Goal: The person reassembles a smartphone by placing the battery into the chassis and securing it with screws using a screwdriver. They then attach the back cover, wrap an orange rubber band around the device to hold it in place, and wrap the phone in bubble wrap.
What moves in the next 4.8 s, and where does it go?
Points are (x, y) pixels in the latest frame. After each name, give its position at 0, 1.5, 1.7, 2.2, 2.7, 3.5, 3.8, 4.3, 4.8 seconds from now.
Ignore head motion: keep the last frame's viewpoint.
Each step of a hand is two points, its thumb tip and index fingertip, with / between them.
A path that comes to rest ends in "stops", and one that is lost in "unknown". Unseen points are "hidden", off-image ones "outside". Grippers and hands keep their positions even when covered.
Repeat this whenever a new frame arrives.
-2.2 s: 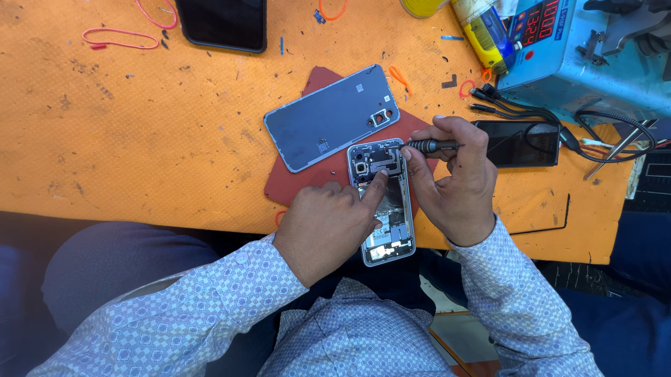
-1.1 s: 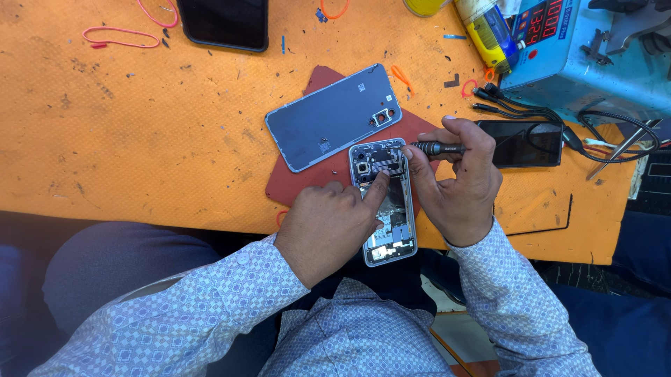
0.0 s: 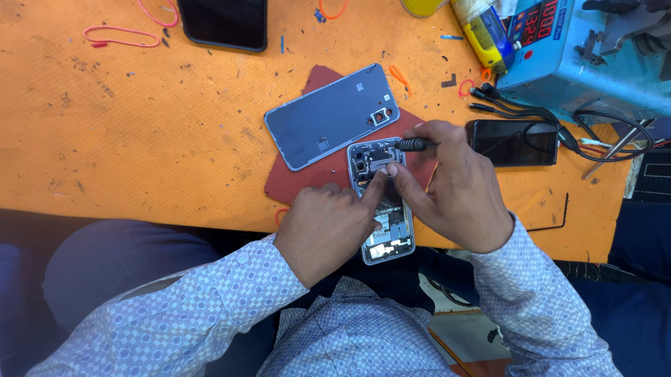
grey precision screwdriver: (417, 145) (393, 168) (389, 166) (450, 154) (452, 156) (449, 158) (415, 160) (422, 153) (424, 152)
left hand: (373, 227)/(379, 170) (320, 170)/(320, 162) (320, 171)/(320, 161) (318, 174)/(320, 161) (364, 212)/(374, 188) (362, 213)/(375, 186) (360, 213)/(372, 183) (367, 214)/(375, 183) (371, 222)/(377, 184)
right hand: (396, 166)/(428, 126) (376, 177)/(410, 141) (372, 176)/(404, 140) (431, 151)/(477, 128) (435, 144)/(476, 132) (427, 148)/(469, 134) (400, 164)/(421, 144) (409, 175)/(441, 140) (412, 165)/(438, 136)

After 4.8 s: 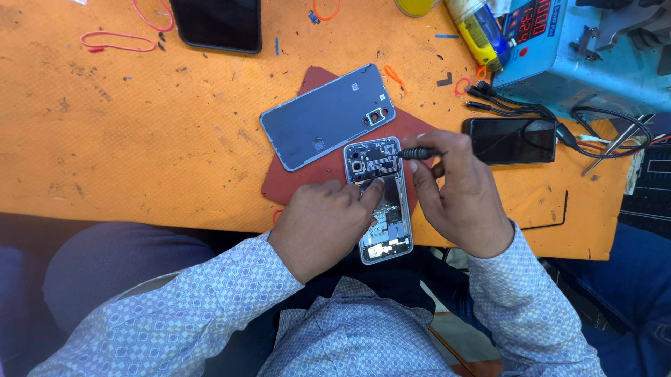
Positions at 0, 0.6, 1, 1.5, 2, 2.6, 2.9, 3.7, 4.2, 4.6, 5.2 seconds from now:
grey precision screwdriver: (418, 153) (420, 149) (430, 142) (378, 156) (444, 161) (438, 164) (435, 163) (403, 180) (406, 178) (408, 174) (427, 149)
left hand: (367, 223)/(373, 185) (368, 285)/(384, 243) (371, 260)/(374, 240) (369, 274)/(370, 249) (378, 241)/(377, 221) (381, 250)/(379, 187) stops
right hand: (407, 166)/(431, 137) (399, 158)/(429, 134) (399, 151)/(440, 114) (359, 168)/(393, 124) (425, 153)/(463, 133) (415, 159)/(453, 139) (417, 160)/(452, 140) (393, 190)/(409, 165) (393, 203)/(416, 163) (394, 191)/(422, 160) (399, 160)/(439, 124)

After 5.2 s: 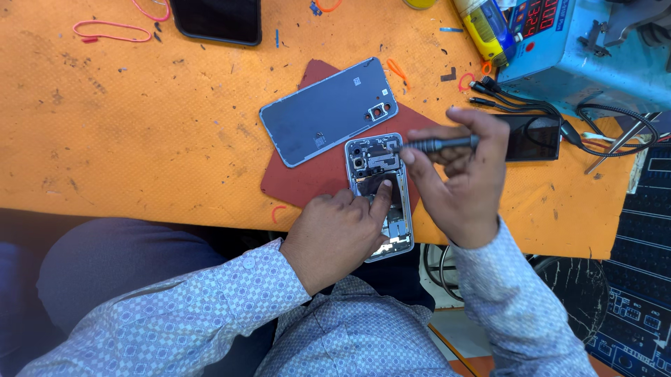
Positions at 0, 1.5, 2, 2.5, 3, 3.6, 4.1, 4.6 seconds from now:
grey precision screwdriver: (435, 145) (421, 151) (457, 137) (454, 136) (456, 141) (426, 141) (455, 142) (448, 143)
left hand: (382, 246)/(382, 184) (367, 178)/(363, 166) (375, 224)/(379, 217) (371, 230)/(375, 221) stops
right hand: (406, 155)/(448, 119) (423, 140)/(445, 118) (451, 126)/(482, 113) (443, 125)/(477, 112) (434, 134)/(478, 117) (416, 151)/(434, 124) (435, 139)/(482, 121) (425, 143)/(465, 122)

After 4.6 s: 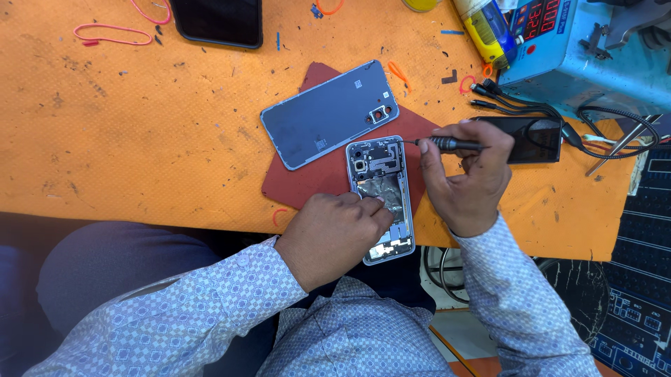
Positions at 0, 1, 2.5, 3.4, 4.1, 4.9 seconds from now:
grey precision screwdriver: (447, 143) (423, 139) (436, 140) (453, 193) (431, 159) (396, 162)
left hand: (368, 229)/(372, 222) (369, 234)/(370, 229) (384, 215)/(375, 208) (388, 200)/(379, 196) (389, 249)/(379, 240) (373, 241)/(375, 235)
right hand: (424, 143)/(463, 122) (409, 157)/(435, 122) (415, 144)/(455, 109) (424, 192)/(482, 165) (407, 160)/(459, 133) (385, 172)/(408, 144)

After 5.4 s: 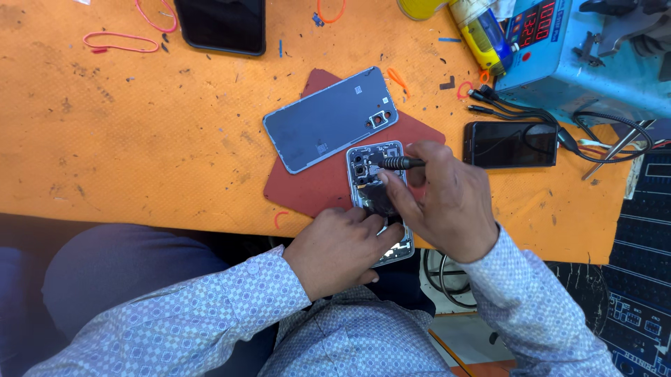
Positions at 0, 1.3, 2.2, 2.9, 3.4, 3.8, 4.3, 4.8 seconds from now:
grey precision screwdriver: (398, 163) (403, 163) hidden hidden (455, 105) stops
phone back cover: (330, 119) (330, 119) (330, 119) (343, 120) (338, 153) (326, 174) (327, 172) (337, 166)
opened smartphone chassis: (380, 202) (381, 202) (383, 205) (388, 218) stops
left hand: (369, 284)/(392, 232) (371, 280)/(391, 236) (388, 259)/(386, 233) (343, 123)/(331, 93) (337, 124)/(329, 120) (332, 131)/(327, 131) (330, 130)/(325, 131) (336, 129)/(331, 132)
right hand: (385, 183)/(411, 149) (389, 176)/(413, 149) (407, 82)/(415, 49) (373, 88)/(384, 70) (358, 115)/(366, 98) (355, 117)/(357, 104) (358, 115)/(363, 103) (376, 99)/(378, 94)

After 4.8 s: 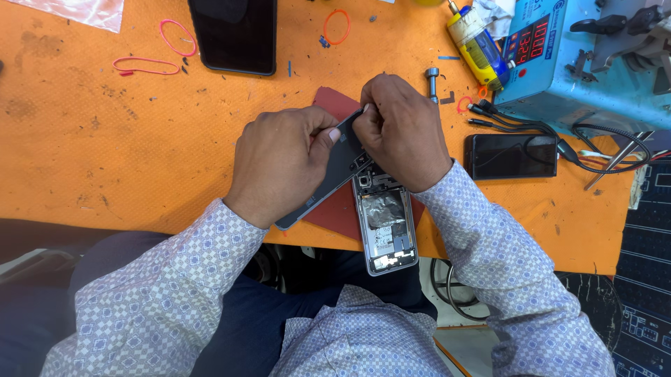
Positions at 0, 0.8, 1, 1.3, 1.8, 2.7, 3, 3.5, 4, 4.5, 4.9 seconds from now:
phone back cover: (335, 168) (331, 184) (337, 176) (284, 179) (277, 178) (313, 156) (332, 156) (376, 172) (434, 174) (387, 184) (382, 184)
opened smartphone chassis: (385, 217) (385, 217) (385, 217) (385, 217) (385, 217) (385, 217) (385, 217) (385, 217) (381, 209) (379, 192) (378, 188)
left hand: (335, 135)/(330, 138) (329, 146)/(317, 150) (332, 140)/(325, 143) (328, 142)/(325, 142) (328, 151)/(328, 146) (320, 117)/(312, 118) (310, 95)/(322, 94) (325, 116)/(350, 109) (375, 223)/(366, 227) (323, 156)/(317, 152) (328, 155)/(331, 152)
right hand: (370, 108)/(372, 103) (339, 154)/(351, 144) (344, 138)/(355, 129) (341, 144)/(356, 136) (354, 138)/(359, 141) (439, 114)/(440, 141) (392, 165)/(392, 110) (403, 235)/(383, 166) (438, 190)/(434, 167) (381, 223)/(398, 172) (372, 224)/(391, 178)

